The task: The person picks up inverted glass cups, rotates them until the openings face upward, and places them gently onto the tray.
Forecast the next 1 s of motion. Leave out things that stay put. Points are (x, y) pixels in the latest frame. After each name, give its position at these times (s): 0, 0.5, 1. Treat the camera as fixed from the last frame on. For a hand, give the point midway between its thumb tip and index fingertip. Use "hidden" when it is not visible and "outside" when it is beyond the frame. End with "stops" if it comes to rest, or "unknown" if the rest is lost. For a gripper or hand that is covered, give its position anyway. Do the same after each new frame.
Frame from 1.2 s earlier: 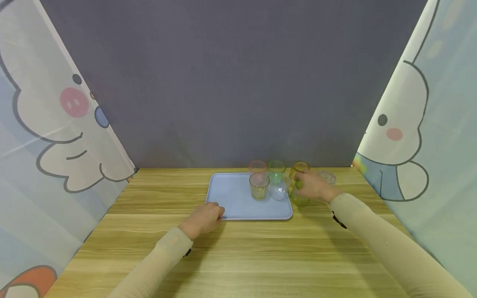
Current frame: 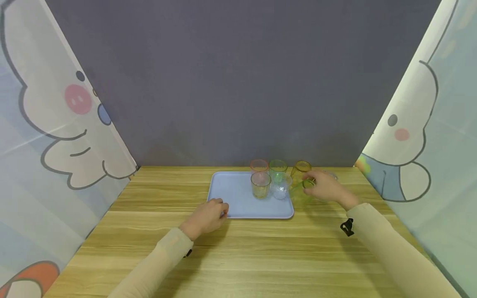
green glass tumbler: (300, 191) (298, 194) (290, 198)
left hand: (224, 221) (229, 216) (233, 211)

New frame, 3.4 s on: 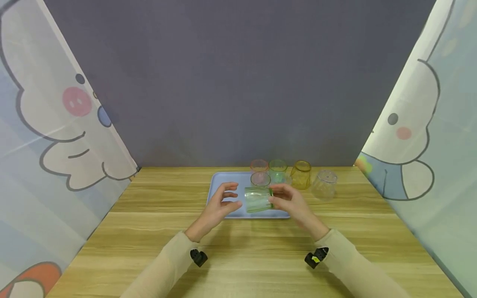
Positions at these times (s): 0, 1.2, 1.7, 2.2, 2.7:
green glass tumbler: (259, 199) (250, 199) (250, 200) (245, 200) (241, 197)
right hand: (271, 196) (261, 195) (261, 195) (272, 195) (290, 186)

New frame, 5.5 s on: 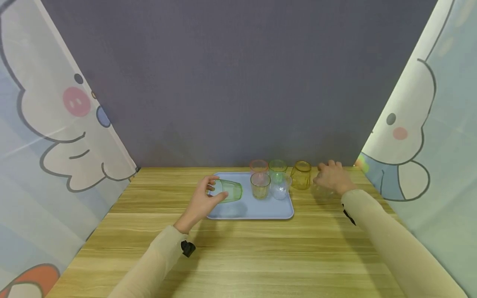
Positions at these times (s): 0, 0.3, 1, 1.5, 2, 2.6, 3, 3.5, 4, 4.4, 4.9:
green glass tumbler: (229, 190) (226, 187) (225, 180) (222, 174) stops
left hand: (222, 188) (222, 184) (225, 178) (224, 173) (221, 169) (220, 167) (219, 169) (222, 170) (221, 170) (221, 170) (216, 167)

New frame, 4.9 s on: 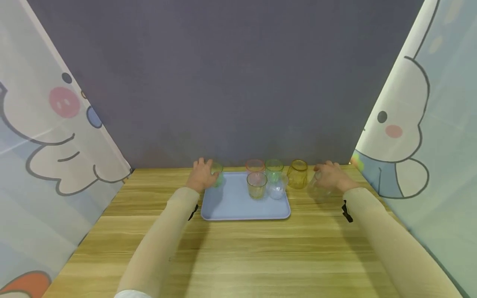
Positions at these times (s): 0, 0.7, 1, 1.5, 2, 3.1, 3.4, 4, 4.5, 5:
clear faceted glass tumbler: (320, 186) (319, 189) (317, 192) (313, 193) (312, 192) (292, 196) (288, 197) (279, 199) (272, 200) (267, 200)
left hand: (212, 167) (208, 171) (209, 173) (209, 179) (210, 182) (215, 187) (218, 188) (226, 189) (229, 190) (233, 191)
right hand: (318, 178) (320, 183) (320, 183) (319, 185) (316, 187) (305, 192) (302, 194) (293, 195) (287, 197) (282, 197)

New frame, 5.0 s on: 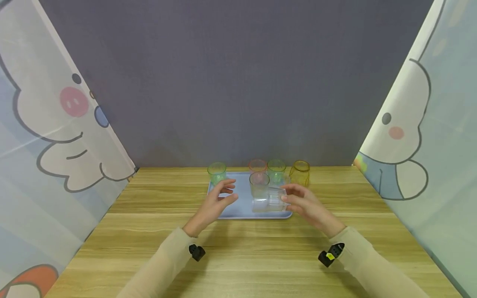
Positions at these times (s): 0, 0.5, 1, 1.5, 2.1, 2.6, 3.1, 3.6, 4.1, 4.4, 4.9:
clear faceted glass tumbler: (269, 199) (263, 201) (262, 200) (257, 200) (252, 201) (249, 200) (245, 198) (239, 193) (234, 190) (230, 188) (228, 188)
left hand: (235, 189) (240, 192) (243, 195) (242, 196) (239, 195) (236, 194) (233, 193) (231, 189) (228, 188) stops
right hand: (284, 197) (278, 197) (276, 197) (271, 197) (265, 197) (261, 197) (265, 194) (273, 184) (282, 171) (287, 165) (294, 157)

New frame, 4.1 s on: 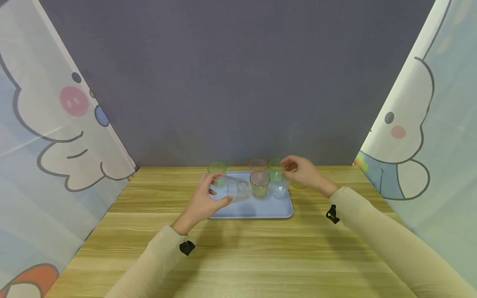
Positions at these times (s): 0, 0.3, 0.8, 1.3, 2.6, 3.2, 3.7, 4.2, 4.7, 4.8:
clear faceted glass tumbler: (234, 190) (230, 188) (227, 188) (224, 186) (219, 187) (219, 187) (219, 185) stops
left hand: (228, 188) (225, 188) (225, 189) (222, 188) (220, 189) (219, 187) (220, 185) stops
right hand: (282, 170) (288, 165) (294, 156) (297, 158) (298, 168) stops

